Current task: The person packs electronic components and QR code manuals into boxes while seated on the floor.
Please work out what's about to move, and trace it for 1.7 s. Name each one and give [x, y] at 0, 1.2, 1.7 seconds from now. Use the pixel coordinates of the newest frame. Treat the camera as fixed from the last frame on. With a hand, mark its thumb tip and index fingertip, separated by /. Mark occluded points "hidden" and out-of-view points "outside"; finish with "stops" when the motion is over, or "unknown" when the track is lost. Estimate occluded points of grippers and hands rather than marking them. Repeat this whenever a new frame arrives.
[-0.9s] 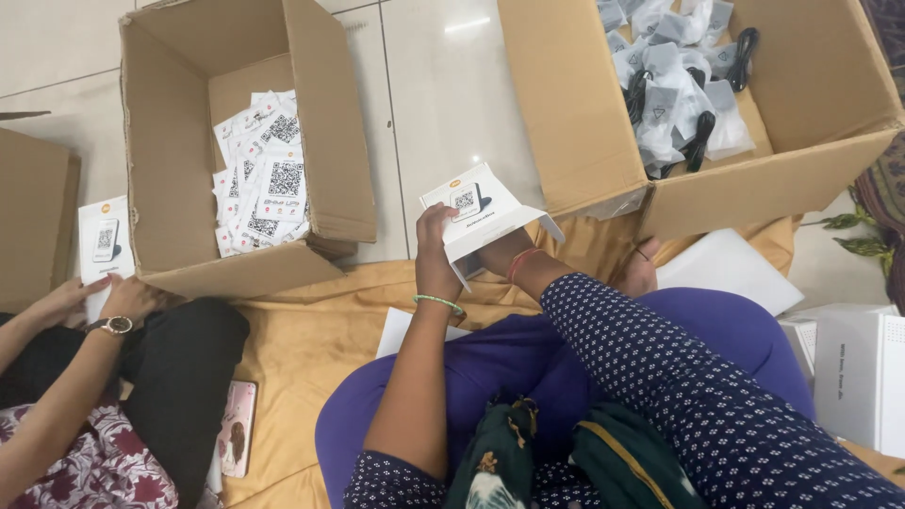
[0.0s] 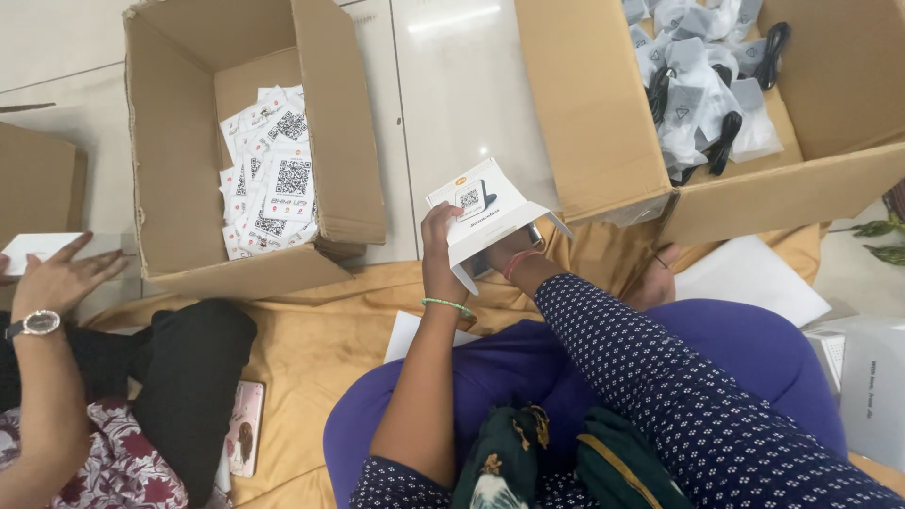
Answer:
wrapped charger with black cable: hidden [504, 199] [620, 122]
left hand: [464, 240]/[457, 209] [464, 232]/[452, 202] [615, 126]/[569, 89]
right hand: [475, 230]/[477, 214] [505, 223]/[501, 175] [619, 122]/[631, 110]

